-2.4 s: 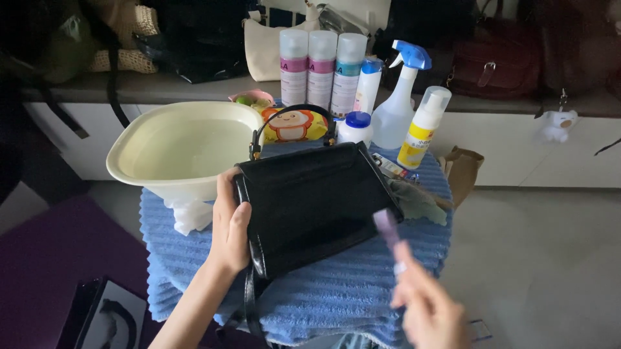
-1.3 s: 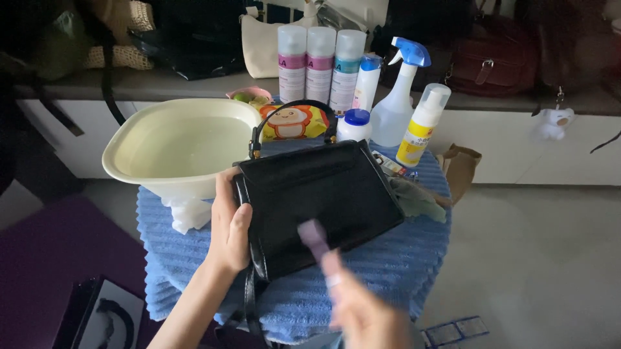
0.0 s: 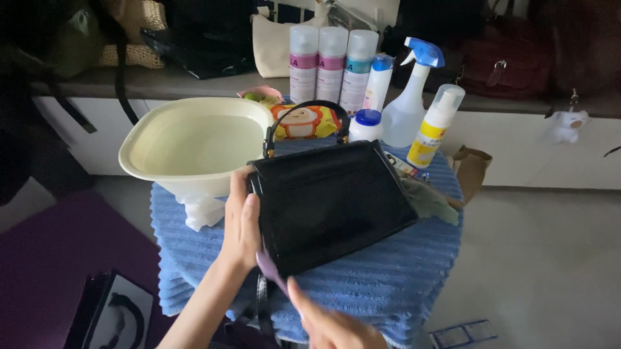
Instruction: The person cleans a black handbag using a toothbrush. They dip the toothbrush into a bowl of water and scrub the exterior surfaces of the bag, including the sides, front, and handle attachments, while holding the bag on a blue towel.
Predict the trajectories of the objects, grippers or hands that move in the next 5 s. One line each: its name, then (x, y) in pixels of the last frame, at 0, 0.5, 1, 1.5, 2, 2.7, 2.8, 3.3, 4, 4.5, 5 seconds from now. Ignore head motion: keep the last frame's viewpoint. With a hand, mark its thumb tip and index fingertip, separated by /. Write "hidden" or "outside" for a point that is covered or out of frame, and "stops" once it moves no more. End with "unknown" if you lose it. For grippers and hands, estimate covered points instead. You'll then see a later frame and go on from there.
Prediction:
purple toothbrush: (284, 288) (305, 296) (311, 281) (316, 284) (310, 286) (391, 228) (381, 230) (388, 216) (308, 236) (308, 237) (359, 242)
right hand: (295, 292)/(309, 292) (323, 318)/(306, 283) (323, 315)/(305, 282) (331, 311)/(312, 283) (327, 303)/(309, 283) (397, 260)/(385, 226) (386, 256)/(377, 223) (390, 244)/(382, 210) (332, 262)/(317, 225) (332, 262)/(316, 225) (381, 264)/(366, 228)

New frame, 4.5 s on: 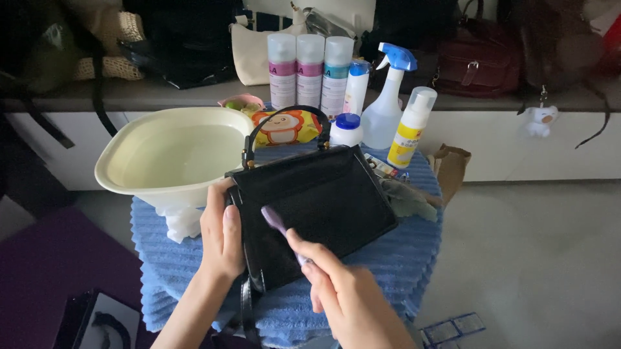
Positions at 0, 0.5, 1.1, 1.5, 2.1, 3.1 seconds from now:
black leather handbag: (310, 212) (309, 213) (310, 212) (312, 214) (319, 230) (330, 246)
purple toothbrush: (291, 242) (343, 244) (400, 229) (399, 240) (391, 258) (415, 232)
left hand: (229, 208)/(241, 184) (229, 209)/(241, 184) (231, 209)/(243, 184) (231, 210)/(243, 184) (262, 249)/(256, 215) (282, 272)/(274, 240)
right hand: (316, 266)/(299, 230) (365, 265)/(349, 230) (410, 262)/(397, 229) (402, 274)/(392, 244) (395, 291)/(395, 265) (408, 267)/(410, 246)

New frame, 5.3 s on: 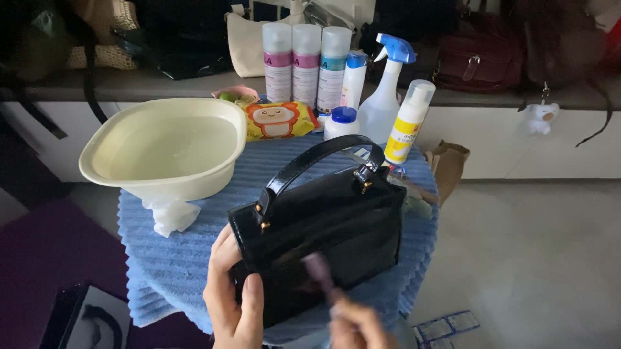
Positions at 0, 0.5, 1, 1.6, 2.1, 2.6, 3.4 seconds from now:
black leather handbag: (320, 244) (318, 244) (316, 244) (316, 242) (316, 244) (319, 244) (329, 226)
purple toothbrush: (331, 293) (370, 280) (407, 254) (407, 261) (412, 257) (422, 267) hidden
left hand: (252, 276)/(254, 236) (253, 275)/(253, 239) (252, 276)/(252, 239) (251, 279)/(249, 243) (252, 277)/(253, 242) (254, 279)/(251, 241) (259, 252)/(235, 202)
right hand: (330, 319)/(331, 310) (370, 311)/(371, 296) (408, 282)/(404, 269) (407, 294)/(403, 278) (411, 284)/(400, 282) (423, 290)/(419, 278) (420, 227)/(404, 197)

